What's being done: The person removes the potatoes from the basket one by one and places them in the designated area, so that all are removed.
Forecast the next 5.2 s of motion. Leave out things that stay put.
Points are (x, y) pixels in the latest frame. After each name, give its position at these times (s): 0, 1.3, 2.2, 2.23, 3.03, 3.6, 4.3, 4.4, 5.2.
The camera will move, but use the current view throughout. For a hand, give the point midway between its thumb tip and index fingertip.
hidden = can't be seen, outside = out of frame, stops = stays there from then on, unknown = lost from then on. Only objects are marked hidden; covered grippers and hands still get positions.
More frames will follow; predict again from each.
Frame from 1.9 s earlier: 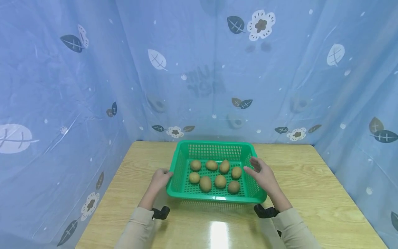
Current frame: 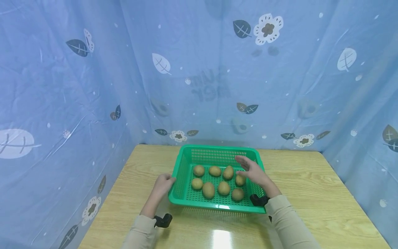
right hand: (237, 165) (239, 175) (242, 176) (242, 176) (242, 174) (242, 177) (239, 180) (238, 180) (237, 177)

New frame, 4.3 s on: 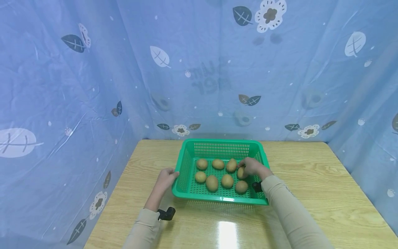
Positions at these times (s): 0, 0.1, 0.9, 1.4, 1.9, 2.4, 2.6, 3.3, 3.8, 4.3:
small oval potato: (242, 173) (242, 173) (241, 170) (239, 166) (239, 161) (240, 156) (242, 155) (252, 150) (266, 147) (284, 149)
right hand: (242, 173) (241, 173) (241, 170) (240, 167) (240, 161) (240, 154) (241, 153) (252, 148) (266, 144) (285, 146)

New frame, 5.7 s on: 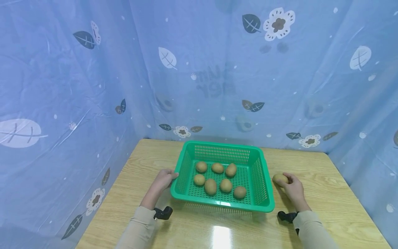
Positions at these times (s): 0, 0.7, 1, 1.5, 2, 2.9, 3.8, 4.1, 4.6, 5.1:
right hand: (283, 177) (283, 176) (284, 176) (287, 177) (292, 171) (281, 153) (265, 145) (257, 144) (244, 143) (237, 148)

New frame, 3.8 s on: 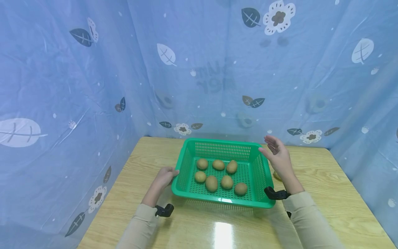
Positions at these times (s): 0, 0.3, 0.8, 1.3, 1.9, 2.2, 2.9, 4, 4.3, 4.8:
right hand: (266, 142) (257, 140) (245, 140) (238, 145) (237, 156) (237, 160) (235, 162) (231, 168) (232, 168) (232, 163)

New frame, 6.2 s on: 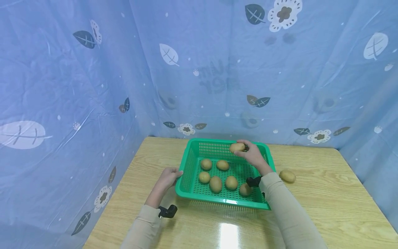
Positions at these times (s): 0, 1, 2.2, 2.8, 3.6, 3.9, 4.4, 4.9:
long oval potato: (238, 148) (241, 148) (264, 148) (286, 154) (302, 166) (308, 171) (309, 177) (308, 176)
right hand: (237, 146) (241, 145) (265, 147) (286, 151) (305, 163) (310, 169) (314, 174) (313, 174)

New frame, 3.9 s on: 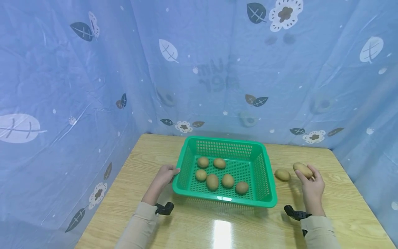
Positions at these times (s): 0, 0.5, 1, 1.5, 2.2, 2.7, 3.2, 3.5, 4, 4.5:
right hand: (305, 168) (308, 173) (307, 173) (305, 173) (308, 174) (309, 175) (312, 175) (312, 174) (314, 170) (313, 159)

